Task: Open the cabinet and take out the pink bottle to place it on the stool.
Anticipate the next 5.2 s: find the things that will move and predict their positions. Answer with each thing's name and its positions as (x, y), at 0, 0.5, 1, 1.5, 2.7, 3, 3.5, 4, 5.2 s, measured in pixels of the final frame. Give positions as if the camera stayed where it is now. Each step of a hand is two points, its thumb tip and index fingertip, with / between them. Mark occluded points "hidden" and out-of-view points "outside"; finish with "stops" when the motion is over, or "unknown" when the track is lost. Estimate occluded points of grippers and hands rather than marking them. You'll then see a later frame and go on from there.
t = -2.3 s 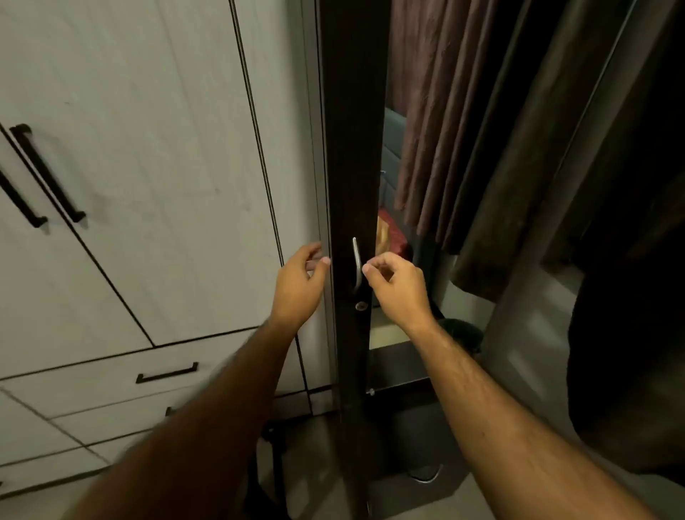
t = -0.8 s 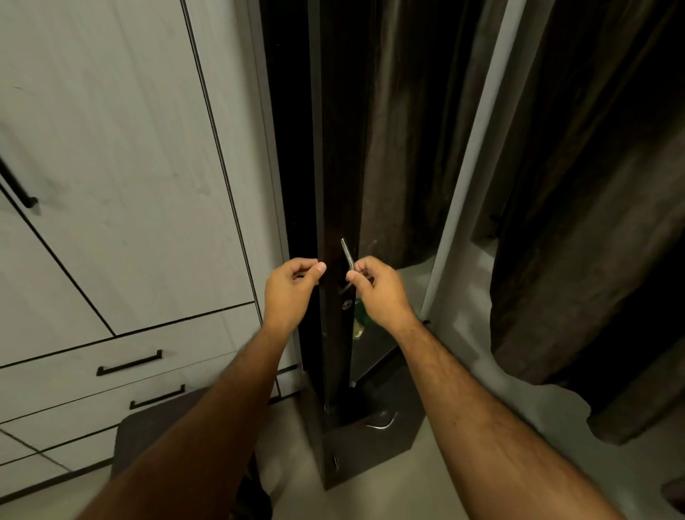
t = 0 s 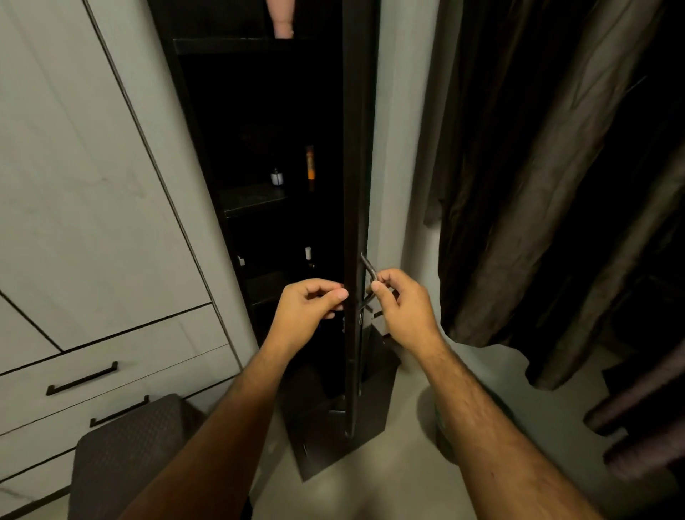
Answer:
dark mirrored cabinet door: (359, 204) (416, 189) (452, 173) (473, 160) (493, 158) stops
pink bottle: (280, 13) (280, 13) (280, 13) (280, 13) (280, 13) (280, 13) (280, 13) (280, 13) outside
left hand: (342, 294)/(347, 289) (416, 298)/(408, 272) (448, 287)/(448, 265) (463, 299)/(464, 260) (387, 308)/(382, 276) (344, 294)/(339, 265) (294, 221)/(285, 189) (288, 70)/(284, 35) outside
right hand: (375, 281)/(371, 288) (438, 280)/(430, 281) (495, 262)/(477, 255) (519, 260)/(501, 258) (435, 305)/(432, 316) (389, 290)/(387, 295) (328, 210)/(333, 206) (315, 52)/(318, 50) outside

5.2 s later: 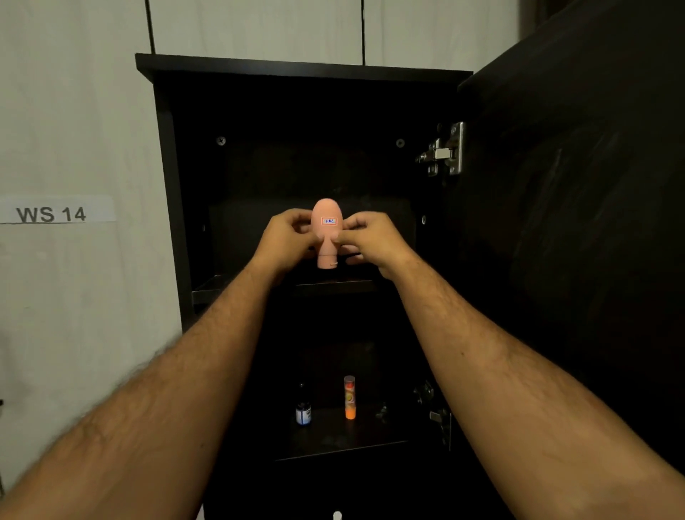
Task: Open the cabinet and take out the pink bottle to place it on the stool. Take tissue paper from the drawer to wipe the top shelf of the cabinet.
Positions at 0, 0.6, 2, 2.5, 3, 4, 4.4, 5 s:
pink bottle: (326, 231) (238, 244) outside outside outside outside stops
left hand: (320, 235)/(318, 214) (227, 245)/(225, 220) outside outside outside outside outside outside
right hand: (332, 239)/(336, 235) (249, 244)/(246, 242) outside outside outside outside outside outside

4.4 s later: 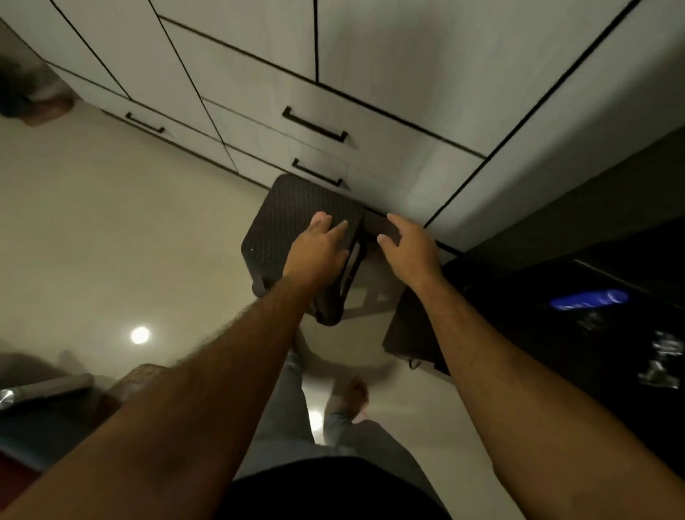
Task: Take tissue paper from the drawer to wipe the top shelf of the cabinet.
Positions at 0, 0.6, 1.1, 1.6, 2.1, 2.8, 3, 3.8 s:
dark drawer with silver handle: (420, 363) (420, 363) (420, 363) (420, 363) (420, 363) (512, 416) (525, 435) (534, 481)
left hand: (346, 248)/(344, 215) (456, 279)/(479, 220) (566, 421)/(605, 365) (570, 478)/(587, 429) (526, 481)/(527, 442) (481, 429)/(492, 404) (489, 443)/(495, 424) (478, 462)/(471, 448)
right hand: (379, 233)/(390, 213) (508, 278)/(535, 243) (653, 451)/(684, 417) (654, 517)/(662, 483) (544, 486)/(549, 462) (504, 424)/(505, 400) (507, 443)/(507, 426) (512, 481)/(511, 471)

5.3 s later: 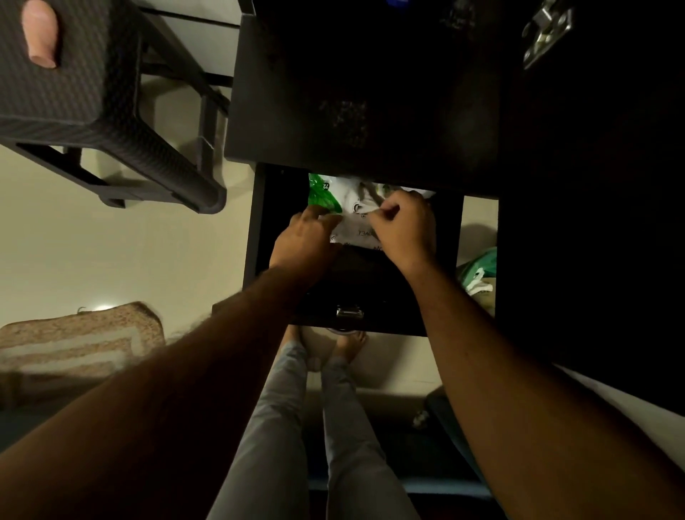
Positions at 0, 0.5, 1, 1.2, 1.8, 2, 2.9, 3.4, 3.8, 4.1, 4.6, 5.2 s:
dark drawer with silver handle: (351, 284) (351, 284) (351, 284) (351, 284) (353, 268) (358, 237) (360, 188) (363, 194) (363, 194) (363, 194) hidden hidden
white tissue: (369, 202) (370, 218) (378, 250) (384, 296) (413, 315) (419, 275) (425, 212) (511, 44) hidden hidden hidden hidden
left hand: (338, 246)/(341, 211) (360, 178)/(381, 208) (355, 231)/(368, 235) (321, 263)/(332, 268) (294, 282)/(280, 295) (303, 243)/(287, 257) (314, 147)/(305, 169) (453, 10)/outside unknown
right hand: (376, 215)/(378, 215) (379, 235)/(382, 236) (389, 243)/(389, 234) (398, 291)/(400, 278) (421, 317)/(427, 310) (427, 278)/(436, 270) (428, 208)/(434, 195) (513, 39)/(518, 6) unknown

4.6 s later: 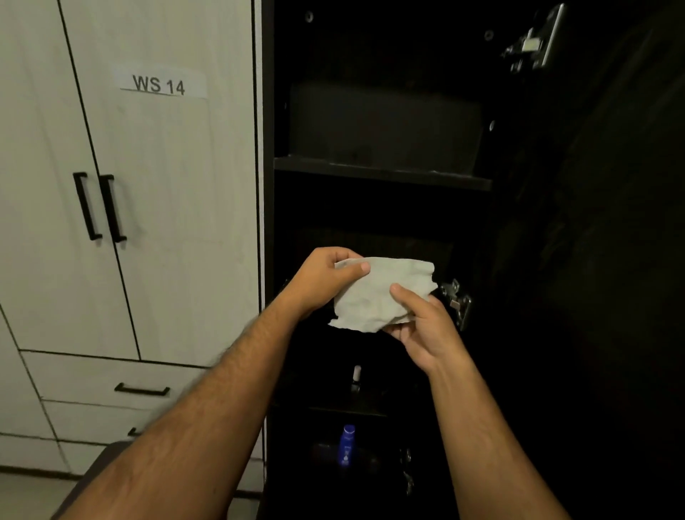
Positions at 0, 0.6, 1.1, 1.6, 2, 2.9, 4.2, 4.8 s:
white tissue: (381, 292) (476, 147) (396, 161) (430, 160) (426, 166) (413, 154) (436, 163) (392, 166)
left hand: (367, 263)/(368, 267) (338, 132)/(344, 127) (334, 137)/(340, 135) (341, 144)/(348, 142) (342, 146)/(346, 143) (318, 143)/(327, 140) (309, 149)/(314, 121) (306, 141)/(305, 104)
right hand: (391, 287)/(384, 276) (477, 150)/(472, 138) (392, 161)/(384, 171) (401, 150)/(405, 170) (413, 140)/(442, 167) (385, 140)/(383, 184) (405, 141)/(414, 174) (384, 141)/(385, 172)

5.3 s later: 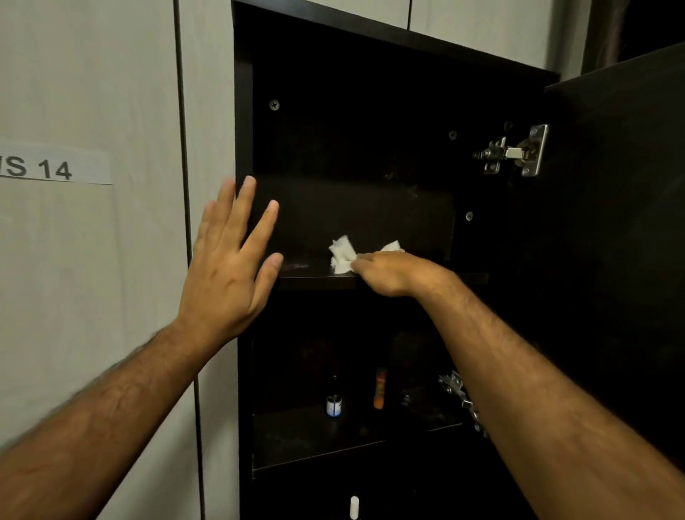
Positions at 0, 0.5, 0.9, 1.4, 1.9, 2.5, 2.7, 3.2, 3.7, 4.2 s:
white tissue: (353, 255) (366, 273) (306, 256) (305, 259) (297, 283) (305, 273) (279, 275) (301, 307) (268, 314) (359, 304)
left hand: (278, 247)/(268, 194) (251, 240)/(235, 184) (245, 240)/(227, 186) (243, 243)/(227, 191) (241, 244)/(228, 193) (241, 243)/(229, 195) (241, 244)/(230, 196) (239, 243)/(230, 198) (240, 246)/(228, 200) (276, 250)/(275, 196)
right hand: (355, 263)/(355, 279) (357, 251)/(358, 271) (283, 260)/(276, 266) (315, 261)/(314, 281) (260, 286)/(261, 290) (300, 264)/(288, 276) (260, 264)/(256, 287) (284, 273)/(271, 265) (255, 277)/(251, 270) (353, 278)/(341, 261)

